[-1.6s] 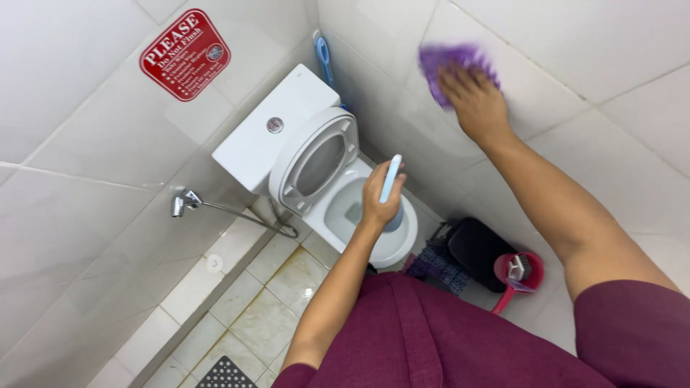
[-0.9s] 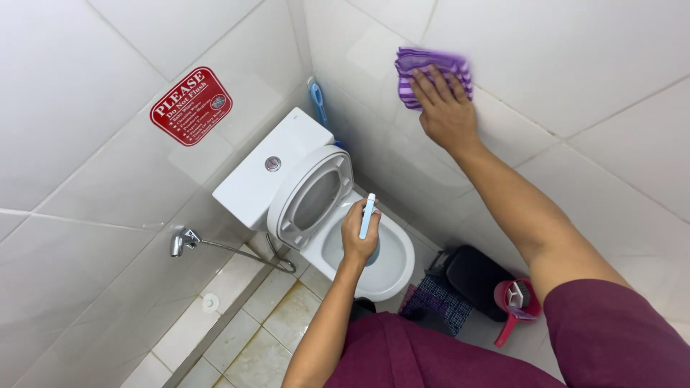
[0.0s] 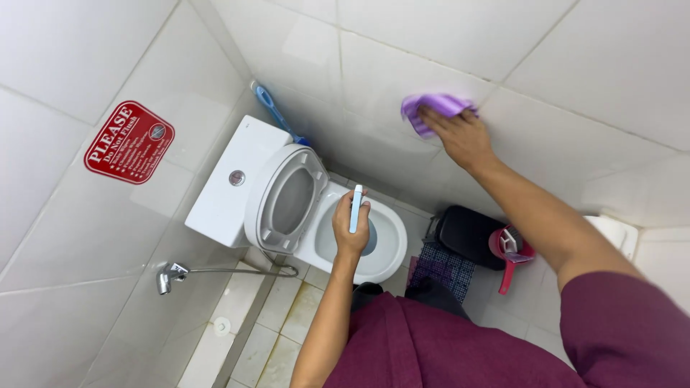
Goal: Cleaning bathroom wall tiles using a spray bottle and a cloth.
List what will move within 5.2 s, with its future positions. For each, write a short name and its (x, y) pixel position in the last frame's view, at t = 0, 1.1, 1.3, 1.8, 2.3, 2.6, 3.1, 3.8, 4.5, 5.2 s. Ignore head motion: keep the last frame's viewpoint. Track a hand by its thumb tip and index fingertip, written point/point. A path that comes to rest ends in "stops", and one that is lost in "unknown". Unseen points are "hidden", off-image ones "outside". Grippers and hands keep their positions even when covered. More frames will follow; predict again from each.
purple striped cloth: (436, 108) (386, 25) (314, 29) outside outside (228, 8) (266, 20) (310, 47) (433, 147) (568, 256)
light blue spray bottle: (360, 224) (331, 145) (320, 162) (319, 182) (340, 204) (333, 209) (293, 176) (308, 200) (491, 227) (638, 277)
left hand: (364, 204)/(363, 194) (327, 115)/(332, 112) (315, 141)/(317, 132) (309, 167)/(309, 154) (336, 186)/(337, 171) (331, 193)/(331, 178) (292, 167)/(286, 146) (312, 192)/(310, 174) (512, 200)/(495, 179) (623, 269)/(598, 224)
right hand: (446, 134)/(418, 120) (391, 63)/(386, 30) (327, 65)/(307, 45) (252, 23)/outside (219, 16)/outside (247, 39)/(225, 19) (283, 48)/(262, 29) (324, 65)/(311, 54) (519, 218)/(476, 212) (615, 247)/(604, 265)

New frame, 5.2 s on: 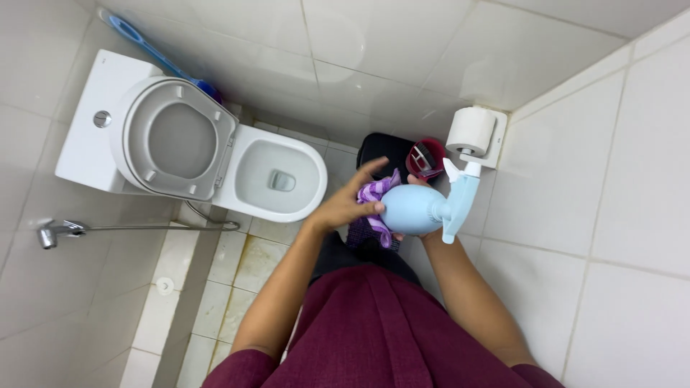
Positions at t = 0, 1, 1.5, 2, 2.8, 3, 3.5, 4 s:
purple striped cloth: (375, 196) (344, 205) (338, 192) (360, 168) (360, 144) (363, 145) (339, 115) outside
light blue spray bottle: (423, 208) (407, 163) (408, 157) (415, 198) (428, 188) (431, 193) (434, 180) (436, 199)
left hand: (382, 209)/(384, 161) (339, 207)/(336, 195) (333, 187)/(333, 187) (350, 141)/(363, 140) (354, 170)/(336, 108) (337, 140)/(332, 124) (309, 101)/(322, 101) (320, 4)/outside
right hand: (419, 177)/(404, 200) (413, 142)/(416, 108) (406, 128)/(402, 117) (414, 149)/(398, 136) (422, 147)/(403, 130) (427, 151)/(406, 133) (444, 128)/(437, 125) (455, 155)/(446, 152)

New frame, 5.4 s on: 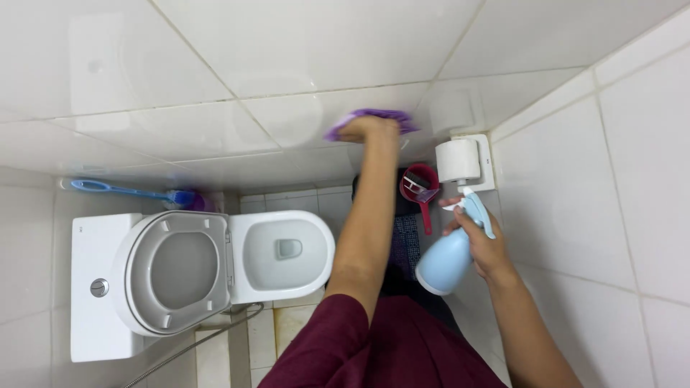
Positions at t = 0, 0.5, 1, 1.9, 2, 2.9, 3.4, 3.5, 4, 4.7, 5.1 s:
purple striped cloth: (375, 119) (356, 124) (381, 125) (302, 128) (294, 133) (320, 132) (314, 70) (332, 69) (332, 71) (346, 119) (336, 171)
left hand: (332, 135)/(344, 131) (305, 145)/(299, 146) (342, 131)/(357, 108) (275, 138)/(284, 123) (266, 142)/(282, 123) (332, 138)/(308, 126) (321, 82)/(300, 68) (335, 76)/(319, 65) (325, 84)/(308, 67) (338, 137)/(337, 114) (317, 140)/(333, 140)
right hand: (458, 209)/(451, 204) (456, 207)/(450, 199) (462, 216)/(456, 207) (478, 216)/(471, 205) (478, 196)/(467, 186) (461, 197)/(446, 190) (469, 199)/(454, 192) (469, 200)/(453, 195) stops

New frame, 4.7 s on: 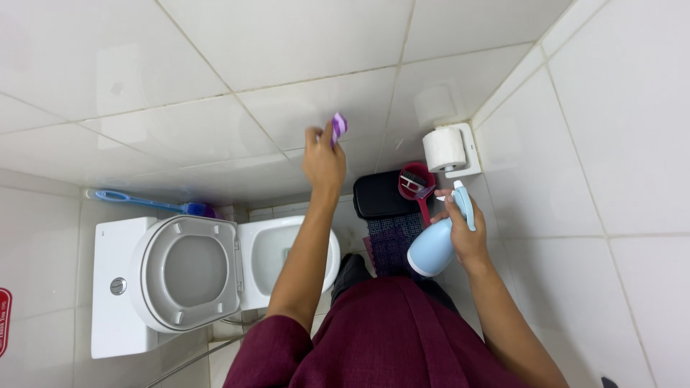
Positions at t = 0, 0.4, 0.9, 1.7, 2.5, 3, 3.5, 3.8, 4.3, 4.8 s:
purple striped cloth: (339, 127) (331, 173) (375, 188) (375, 186) (384, 188) (381, 200) (389, 190) (356, 193) (201, 309) (190, 360)
light blue spray bottle: (436, 240) (433, 238) (418, 222) (461, 186) (427, 219) (438, 219) (447, 221) (433, 210) (265, 212) (100, 305)
left hand: (332, 144)/(331, 123) (313, 146)/(327, 146) (325, 159)/(378, 153) (368, 189)/(374, 180) (363, 178)/(383, 179) (347, 185)/(361, 193) (377, 189)/(376, 176) (349, 197)/(347, 188) (191, 307)/(191, 298) (180, 366)/(183, 354)
right hand: (448, 193)/(438, 191) (446, 194)/(436, 191) (417, 182)/(408, 178) (477, 147)/(478, 139) (411, 179)/(407, 172) (425, 185)/(428, 170) (438, 179)/(442, 168) (423, 183)/(428, 166) (224, 207)/(224, 182) (29, 332)/(23, 309)

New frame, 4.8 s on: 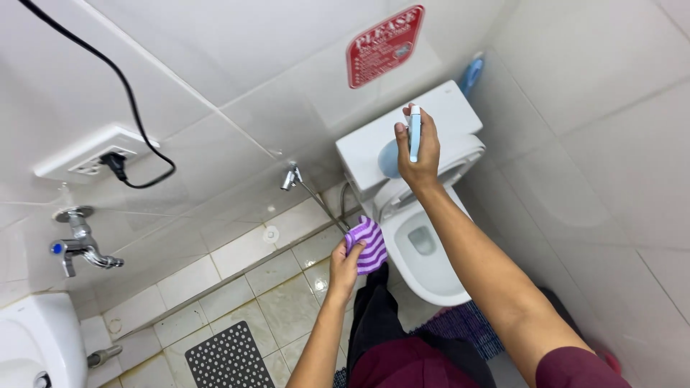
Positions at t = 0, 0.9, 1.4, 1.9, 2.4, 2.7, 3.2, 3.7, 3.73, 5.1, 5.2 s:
purple striped cloth: (367, 246) (398, 218) (434, 226) (452, 217) (463, 222) (471, 221) (548, 318) outside outside outside outside
light blue spray bottle: (399, 149) (392, 122) (392, 122) (392, 122) (392, 122) (392, 122) (404, 130) (671, 352) (682, 360) (645, 306) (644, 308)
left hand: (361, 241)/(365, 233) (377, 200)/(390, 197) (423, 209)/(428, 207) (434, 210)/(436, 204) (430, 200)/(439, 198) (399, 156)/(393, 134) (415, 117)/(418, 96) outside outside (657, 307)/(672, 303) (659, 307)/(676, 303)
right hand: (400, 125)/(412, 106) (439, 226)/(398, 215) (452, 219)/(448, 215) (476, 223)/(472, 213) (520, 213)/(484, 208) (497, 218)/(487, 212) (569, 326)/(567, 316) outside outside outside outside

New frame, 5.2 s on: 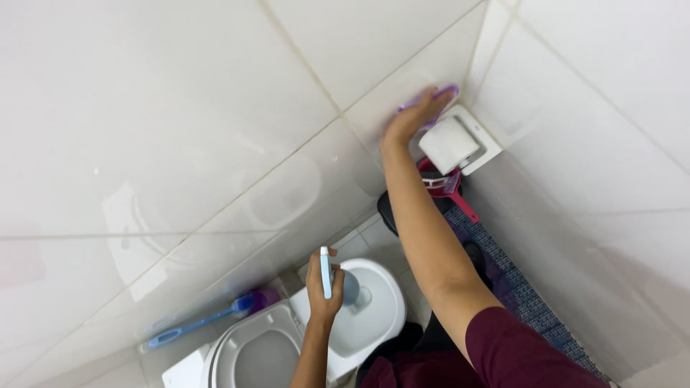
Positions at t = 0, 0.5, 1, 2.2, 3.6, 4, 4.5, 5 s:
purple striped cloth: (433, 102) (425, 76) (392, 67) (376, 100) (422, 219) (424, 137) (445, 110) (428, 156)
light blue spray bottle: (339, 282) (346, 288) (347, 288) (346, 306) (372, 224) (384, 202) (376, 228) (382, 191)
left hand: (337, 268)/(334, 249) (345, 275)/(342, 256) (346, 280)/(339, 258) (345, 292)/(338, 269) (377, 216)/(380, 198) (387, 197)/(388, 186) (375, 228)/(377, 218) (382, 193)/(385, 176)
right hand: (436, 88)/(454, 89) (425, 82)/(452, 64) (391, 78)/(427, 59) (373, 111)/(384, 82) (437, 204)/(418, 201) (433, 135)/(446, 132) (456, 104)/(465, 94) (444, 156)/(441, 149)

